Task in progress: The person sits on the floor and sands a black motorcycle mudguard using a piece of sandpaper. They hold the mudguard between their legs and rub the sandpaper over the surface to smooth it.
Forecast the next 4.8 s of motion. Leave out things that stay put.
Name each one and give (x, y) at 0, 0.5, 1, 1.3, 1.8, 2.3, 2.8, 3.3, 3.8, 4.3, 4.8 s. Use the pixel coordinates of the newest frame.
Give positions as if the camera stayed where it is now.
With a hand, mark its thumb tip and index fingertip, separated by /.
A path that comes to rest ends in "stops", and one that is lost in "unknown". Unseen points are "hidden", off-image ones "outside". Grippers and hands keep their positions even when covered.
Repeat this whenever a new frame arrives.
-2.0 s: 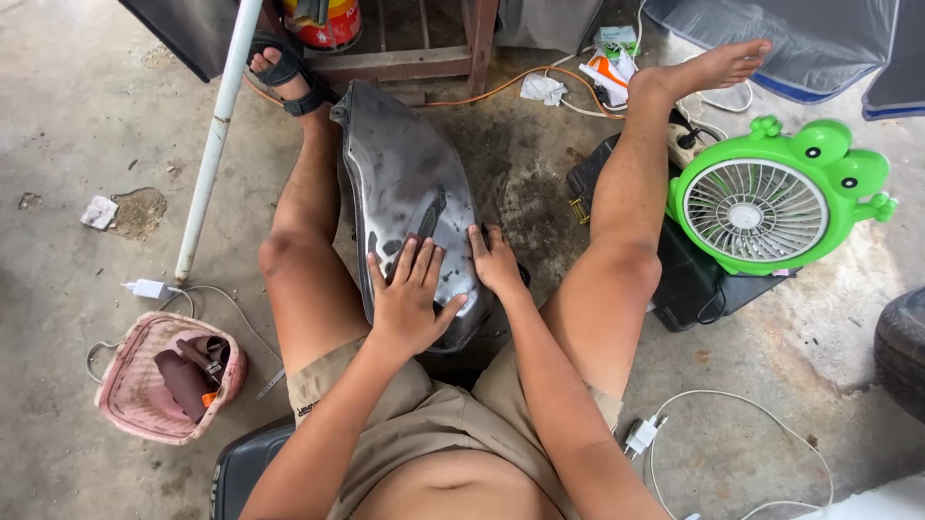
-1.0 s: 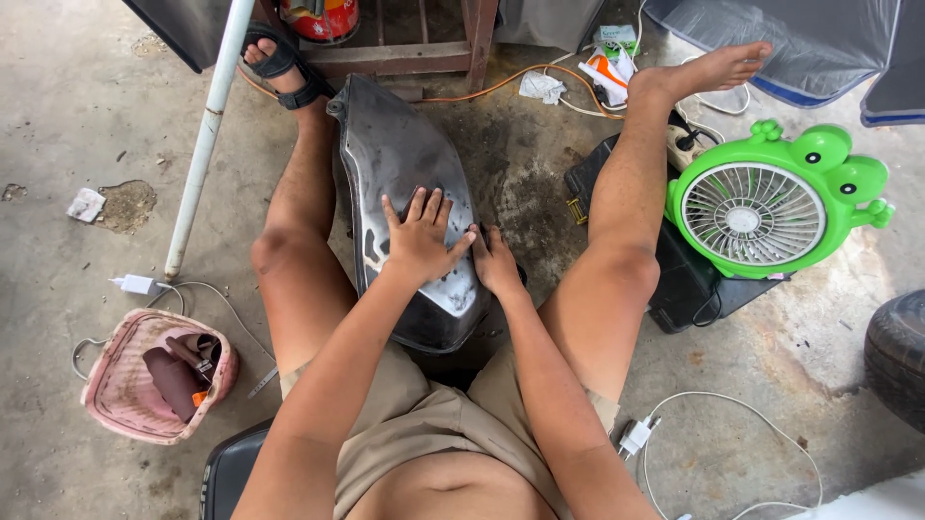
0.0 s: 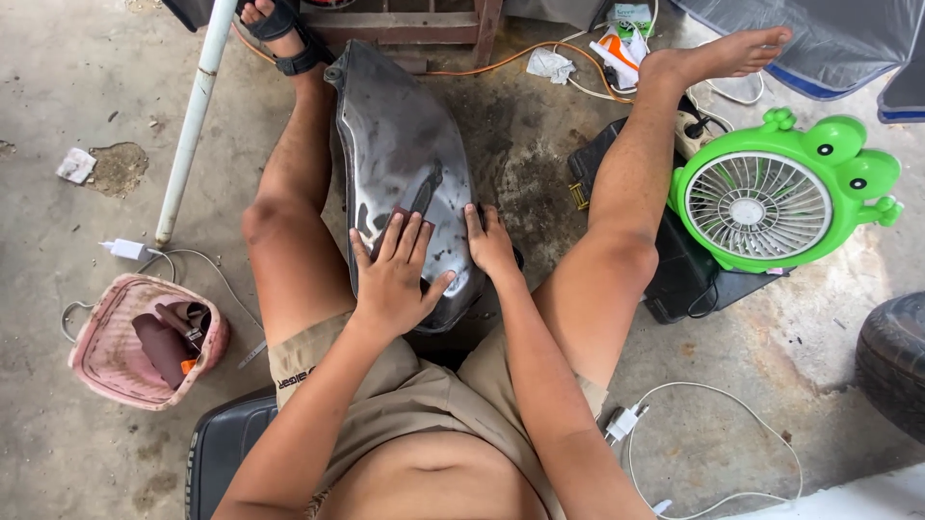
piece of dark reddish-brown sandpaper: (397, 235) (407, 200) (413, 182) (396, 233) (410, 188) (411, 211) (395, 258) (416, 202) (412, 210) (385, 256) (404, 215)
left hand: (452, 272)/(424, 226) (463, 231)/(429, 189) (463, 207)/(434, 171) (454, 274)/(423, 221) (461, 218)/(432, 180) (461, 241)/(434, 201) (451, 300)/(422, 250) (467, 235)/(439, 193) (467, 244)/(436, 201) (440, 296)/(413, 247) (458, 250)/(430, 205)

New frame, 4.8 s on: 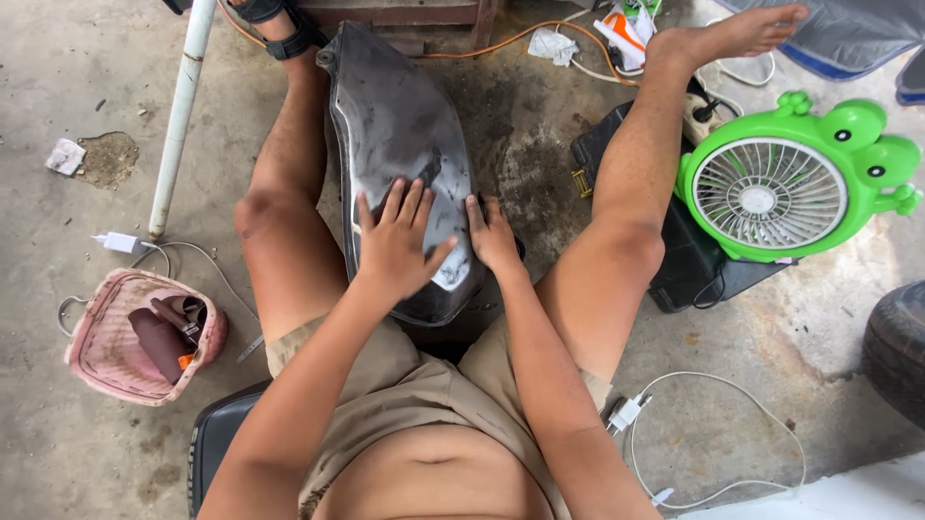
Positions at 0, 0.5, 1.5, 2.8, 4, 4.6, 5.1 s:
piece of dark reddish-brown sandpaper: (399, 204) (409, 175) (403, 222) (409, 187) (382, 208) (384, 210) (373, 229)
left hand: (455, 240)/(427, 192) (462, 201)/(434, 167) (462, 259)/(432, 208) (464, 221)/(431, 176) (442, 250)/(409, 196) (449, 257)/(412, 199) (443, 289)/(400, 218)

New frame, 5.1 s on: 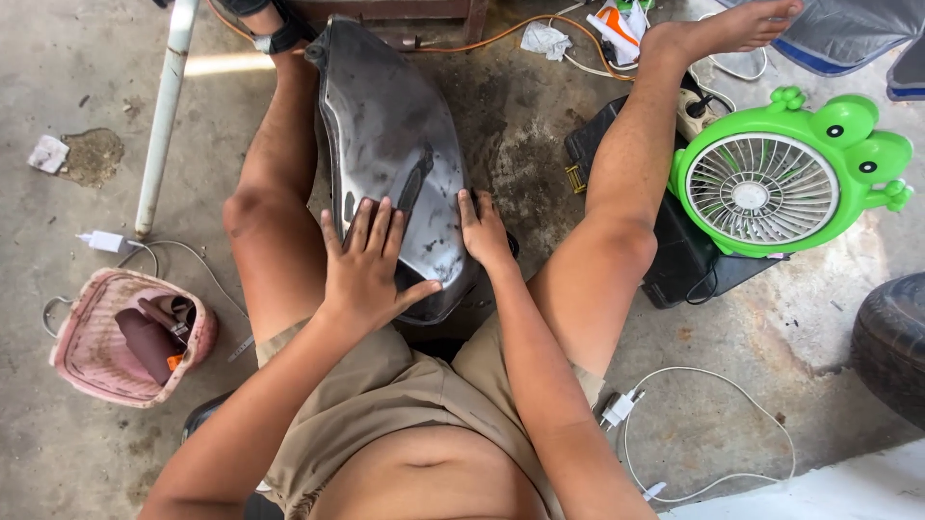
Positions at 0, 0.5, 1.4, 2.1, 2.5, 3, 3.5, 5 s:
piece of dark reddish-brown sandpaper: (369, 228) (384, 184) (374, 226) (384, 228) (409, 181) (410, 181) (409, 187) (400, 204)
left hand: (440, 289)/(395, 218) (454, 235)/(408, 176) (437, 275)/(399, 213) (446, 273)/(413, 218) (467, 212)/(431, 172) (467, 210)/(433, 171) (465, 215)/(435, 179) (462, 247)/(430, 197)

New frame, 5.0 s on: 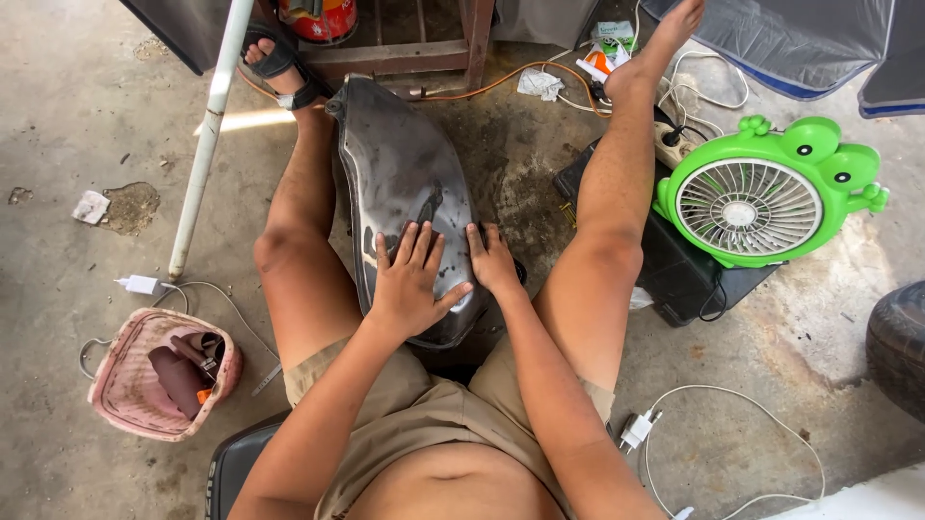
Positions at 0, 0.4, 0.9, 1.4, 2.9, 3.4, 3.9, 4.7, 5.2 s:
piece of dark reddish-brown sandpaper: (410, 247) (418, 220) (419, 232) (407, 261) (409, 260) (418, 210) (400, 209) (387, 221) (385, 221)
left hand: (469, 285)/(438, 239) (472, 248)/(441, 212) (474, 260)/(445, 224) (464, 301)/(433, 251) (466, 303)/(437, 249) (468, 239)/(442, 202) (446, 225)/(423, 197) (433, 236)/(410, 203) (436, 243)/(409, 202)

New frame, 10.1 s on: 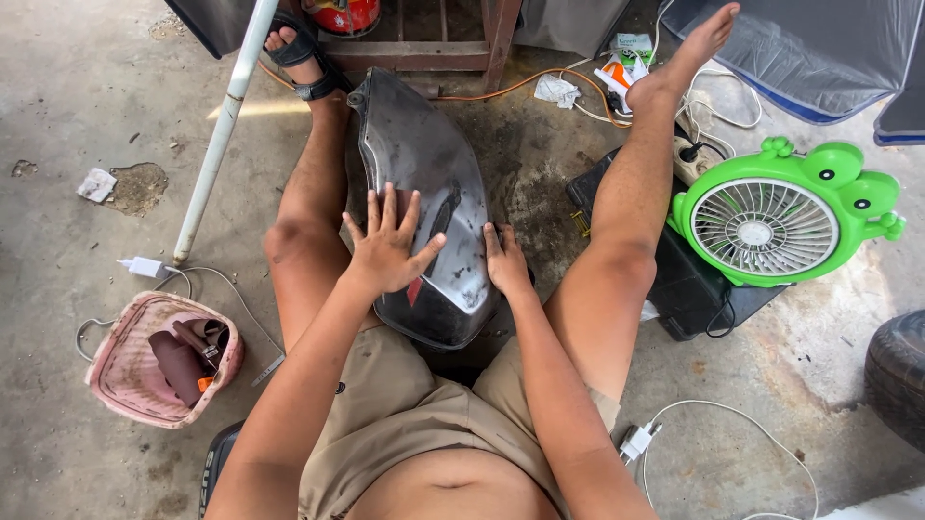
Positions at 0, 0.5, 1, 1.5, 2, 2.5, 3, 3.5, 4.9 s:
left hand: (443, 238)/(413, 198) (456, 250)/(433, 208) (433, 211)/(410, 180) (413, 208)/(402, 189) (440, 237)/(408, 206) (456, 241)/(414, 198) (459, 244)/(416, 200) (462, 245)/(423, 201) (462, 250)/(428, 203)

